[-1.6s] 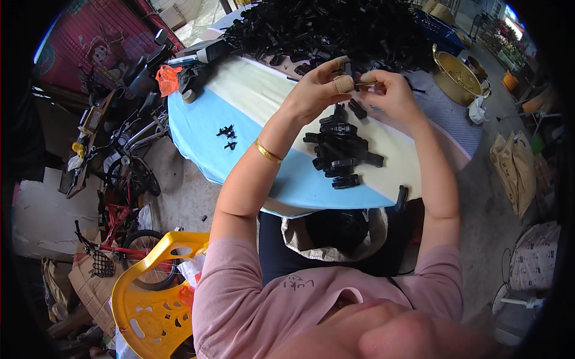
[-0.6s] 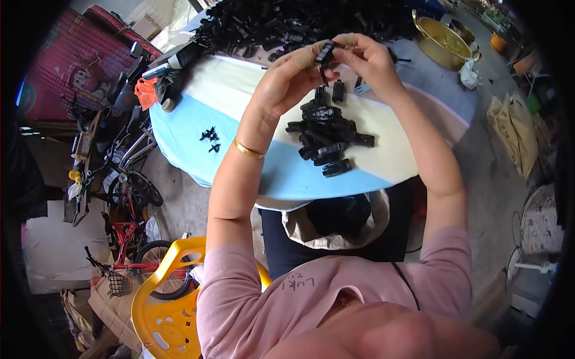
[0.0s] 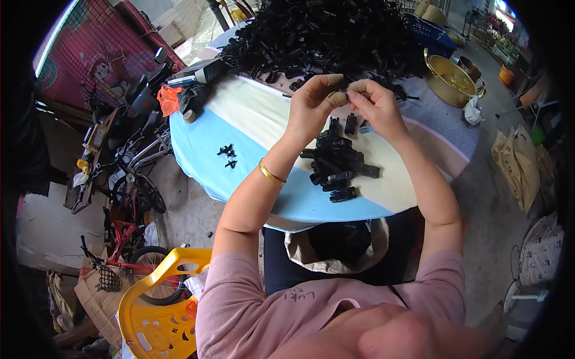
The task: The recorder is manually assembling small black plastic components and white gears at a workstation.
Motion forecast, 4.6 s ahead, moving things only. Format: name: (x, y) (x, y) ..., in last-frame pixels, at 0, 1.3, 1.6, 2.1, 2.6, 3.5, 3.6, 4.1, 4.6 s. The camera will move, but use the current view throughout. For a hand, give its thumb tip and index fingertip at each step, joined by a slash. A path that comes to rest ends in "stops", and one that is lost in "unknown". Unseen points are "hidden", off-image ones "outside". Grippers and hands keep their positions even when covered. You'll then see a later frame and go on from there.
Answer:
metal tweezers with blue handle: (365, 126) hidden (369, 132) (379, 123) (406, 84) (360, 132) (363, 130) (369, 131) (382, 115)
left hand: (342, 96)/(340, 80) (348, 99)/(345, 79) (348, 98)/(343, 78) (345, 107)/(343, 84) (354, 136)/(356, 119) (345, 95)/(337, 74) (346, 97)/(339, 76) (348, 98)/(340, 81) (349, 117)/(346, 80)
right hand: (352, 92)/(347, 90) (353, 92)/(352, 88) (353, 91)/(347, 98) (359, 89)/(356, 85) (406, 88)/(409, 84) (351, 92)/(342, 89) (350, 93)/(342, 91) (350, 93)/(343, 93) (364, 83)/(363, 76)

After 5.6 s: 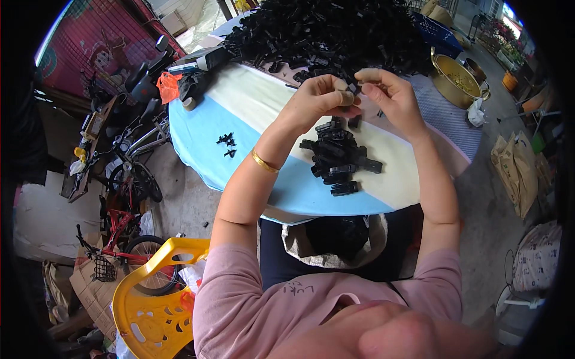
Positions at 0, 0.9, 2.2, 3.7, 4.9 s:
metal tweezers with blue handle: (380, 111) (375, 127) (364, 123) (372, 128) (372, 130)
left hand: (352, 95)/(348, 96) (350, 91)/(348, 81) (349, 87)/(336, 65) (349, 90)/(343, 73) (354, 94)/(350, 79)
right hand: (363, 90)/(359, 83) (358, 89)/(355, 92) (360, 84)/(353, 85) (357, 89)/(352, 92) (357, 91)/(350, 93)

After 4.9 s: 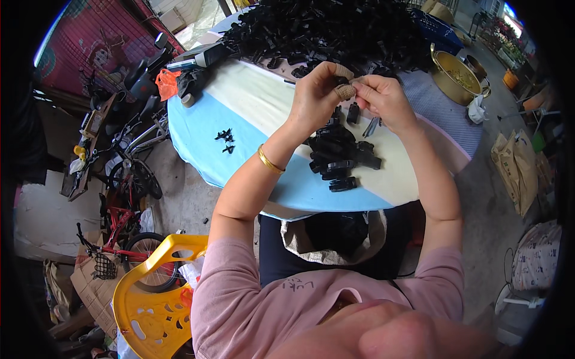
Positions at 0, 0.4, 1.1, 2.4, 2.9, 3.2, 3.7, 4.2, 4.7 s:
metal tweezers with blue handle: (371, 126) (398, 100) (382, 81) hidden (374, 120) (369, 111) (373, 84) (375, 113) (371, 123)
black plastic housing: (341, 81) (350, 91) hidden hidden hidden hidden hidden hidden hidden
black plastic housing: hidden hidden (374, 73) (344, 73) (343, 83) (326, 64) (351, 82) (342, 75) (342, 81)
left hand: (353, 90)/(349, 74) (358, 106)/(355, 78) (358, 118)/(359, 103) (349, 83)/(341, 65) (347, 87)/(345, 72) (326, 61)/(330, 49) (358, 95)/(358, 70) (352, 85)/(349, 66) (353, 87)/(348, 75)
right hand: (356, 86)/(349, 88) (386, 69)/(383, 66) (389, 78)/(381, 74) (356, 79)/(352, 81) (355, 80)/(350, 87) (355, 86)/(354, 76) (354, 85)/(359, 76) (361, 78)/(351, 81) (356, 82)/(347, 88)

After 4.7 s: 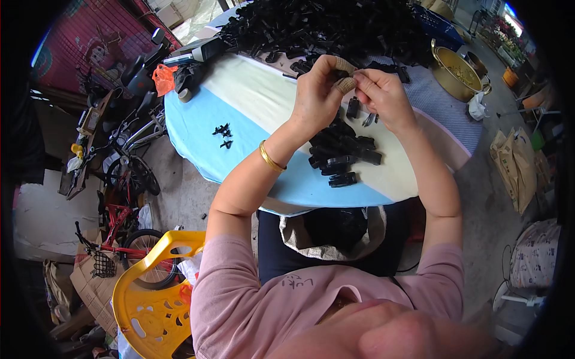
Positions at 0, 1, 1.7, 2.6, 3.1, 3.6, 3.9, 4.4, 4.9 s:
metal tweezers with blue handle: (370, 118) (368, 84) (380, 106) (379, 111) (373, 109) (377, 106) (375, 111) stops
black plastic housing: hidden (349, 78) (338, 69) (347, 76) hidden hidden hidden hidden hidden
black plastic housing: hidden hidden hidden hidden (358, 89) (352, 75) (348, 68) (340, 79) hidden
left hand: (353, 81)/(348, 69) (327, 61)/(349, 71) (347, 82)/(344, 61) (353, 88)/(344, 59) (346, 105)/(352, 66) (352, 85)/(348, 77) (352, 79)/(346, 64) (348, 82)/(348, 64) (359, 135)/(365, 119)
right hand: (356, 76)/(347, 82) (368, 80)/(366, 79) (365, 73)/(360, 67) (361, 73)/(356, 70) (368, 84)/(362, 72) (370, 71)/(363, 70) (361, 78)/(357, 78) (360, 80)/(357, 83) (394, 71)/(388, 64)

